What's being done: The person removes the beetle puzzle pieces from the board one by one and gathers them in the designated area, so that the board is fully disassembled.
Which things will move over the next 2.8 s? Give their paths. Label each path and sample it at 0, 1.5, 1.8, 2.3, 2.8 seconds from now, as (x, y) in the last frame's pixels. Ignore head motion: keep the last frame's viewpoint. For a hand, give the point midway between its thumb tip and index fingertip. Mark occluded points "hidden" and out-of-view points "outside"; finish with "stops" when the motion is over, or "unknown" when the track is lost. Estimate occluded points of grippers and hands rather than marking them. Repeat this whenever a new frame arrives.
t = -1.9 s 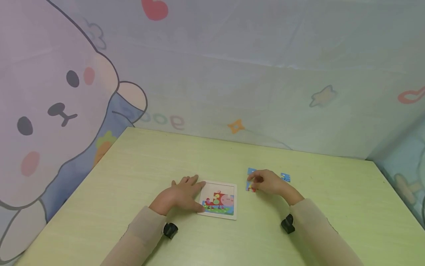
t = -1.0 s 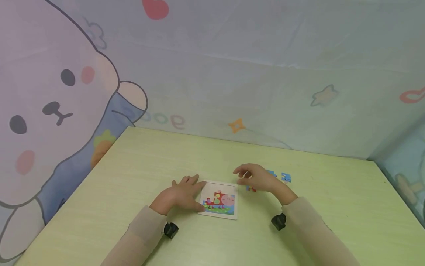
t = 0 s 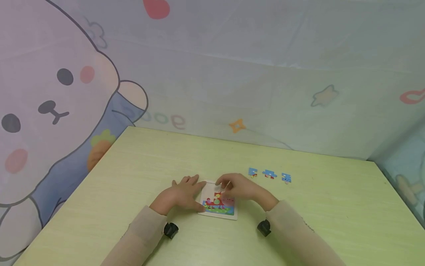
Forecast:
right hand: (217, 188) (216, 197) (216, 196) (216, 195) (216, 191)

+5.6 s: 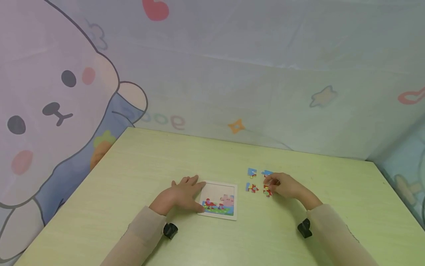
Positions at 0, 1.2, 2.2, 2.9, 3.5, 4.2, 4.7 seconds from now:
right hand: (262, 183) (229, 181) (223, 195) stops

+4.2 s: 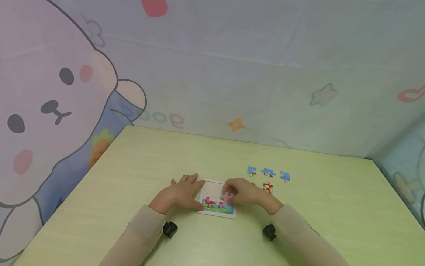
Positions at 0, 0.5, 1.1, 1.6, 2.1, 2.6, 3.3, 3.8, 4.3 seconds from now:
pink puzzle piece: (227, 197) (227, 198) (228, 196) (244, 188) (273, 185) (285, 190) stops
right hand: (223, 194) (223, 194) (223, 194) (239, 187) (266, 181) (278, 185) (277, 187) (278, 187) (277, 180)

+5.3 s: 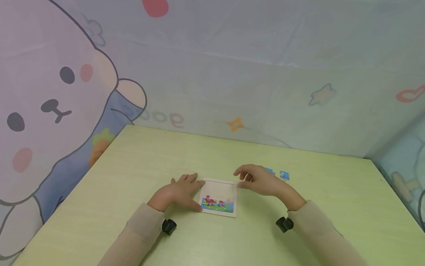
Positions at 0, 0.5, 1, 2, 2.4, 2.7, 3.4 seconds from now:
right hand: (234, 179) (213, 187) (206, 195) (208, 199) (207, 198) (207, 197) (212, 193)

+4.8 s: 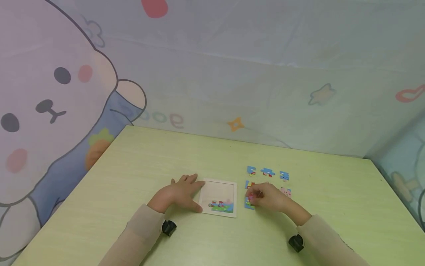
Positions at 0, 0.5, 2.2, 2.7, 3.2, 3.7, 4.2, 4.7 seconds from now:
right hand: (245, 196) (245, 195) (215, 193) (212, 199) (213, 202) (213, 202) (213, 198) unknown

